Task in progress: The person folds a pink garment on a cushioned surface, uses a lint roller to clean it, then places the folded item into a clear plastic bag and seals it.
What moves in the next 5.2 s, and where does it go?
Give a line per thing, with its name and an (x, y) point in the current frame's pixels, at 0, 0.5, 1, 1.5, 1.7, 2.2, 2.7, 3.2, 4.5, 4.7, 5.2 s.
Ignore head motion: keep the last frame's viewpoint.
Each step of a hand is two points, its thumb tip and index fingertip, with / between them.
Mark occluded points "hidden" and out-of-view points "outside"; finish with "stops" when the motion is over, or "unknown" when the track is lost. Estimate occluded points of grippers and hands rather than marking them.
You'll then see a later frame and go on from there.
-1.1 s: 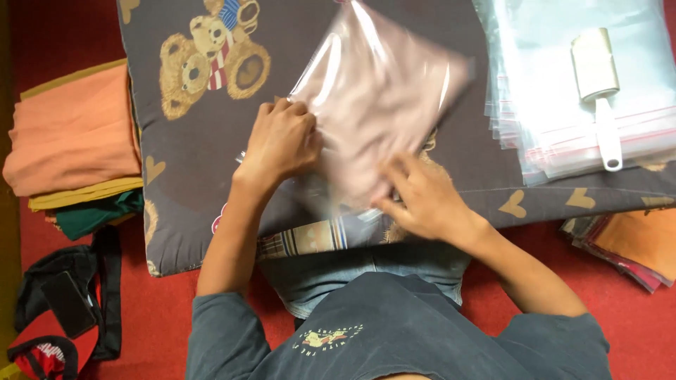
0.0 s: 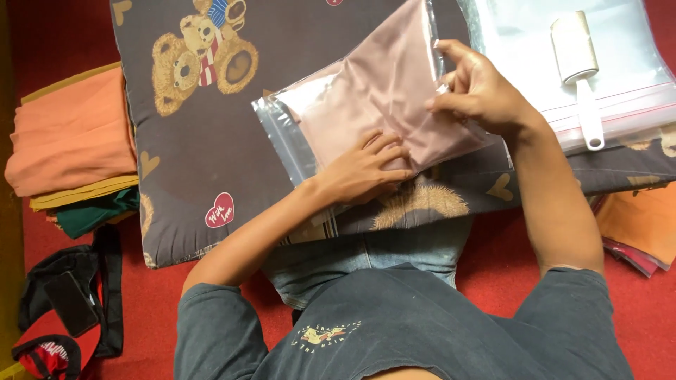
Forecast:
pink garment in clear plastic bag: (372, 111) (342, 113) (333, 121) (327, 125) (334, 126) (338, 126) (338, 125) (339, 121) (343, 123) (349, 129) (371, 141)
left hand: (391, 182)/(417, 171) (367, 202)/(356, 200) (338, 202)/(343, 197) (353, 124)/(358, 97) (372, 101)/(374, 59) (359, 96)/(371, 58) (360, 95)/(374, 59) (359, 96)/(372, 60) (360, 99)/(374, 62) (366, 103)/(375, 62) (373, 109)/(383, 74)
right hand: (427, 107)/(430, 46) (342, 152)/(321, 98) (337, 166)/(346, 110) (338, 177)/(358, 101) (326, 170)/(368, 100) (316, 169)/(362, 109) (314, 165)/(361, 108) (314, 164)/(361, 109) (322, 164)/(360, 110) (335, 172)/(368, 109) (355, 171)/(375, 110)

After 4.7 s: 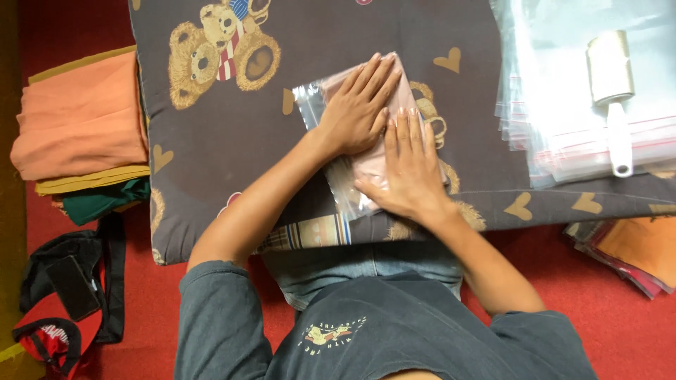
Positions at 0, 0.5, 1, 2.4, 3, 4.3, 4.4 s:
pink garment in clear plastic bag: (368, 135) (390, 149) (391, 146) (385, 154) (381, 161) outside outside
left hand: (388, 110)/(400, 68) (394, 116)/(408, 80) (391, 118)/(408, 82) (314, 126)/(308, 135) (321, 126)/(321, 137) outside outside
right hand: (351, 179)/(389, 116) (372, 179)/(397, 119) (370, 178)/(392, 121) (370, 187)/(387, 135) (361, 195)/(388, 159) (639, 330)/(596, 291) (624, 333)/(585, 296)

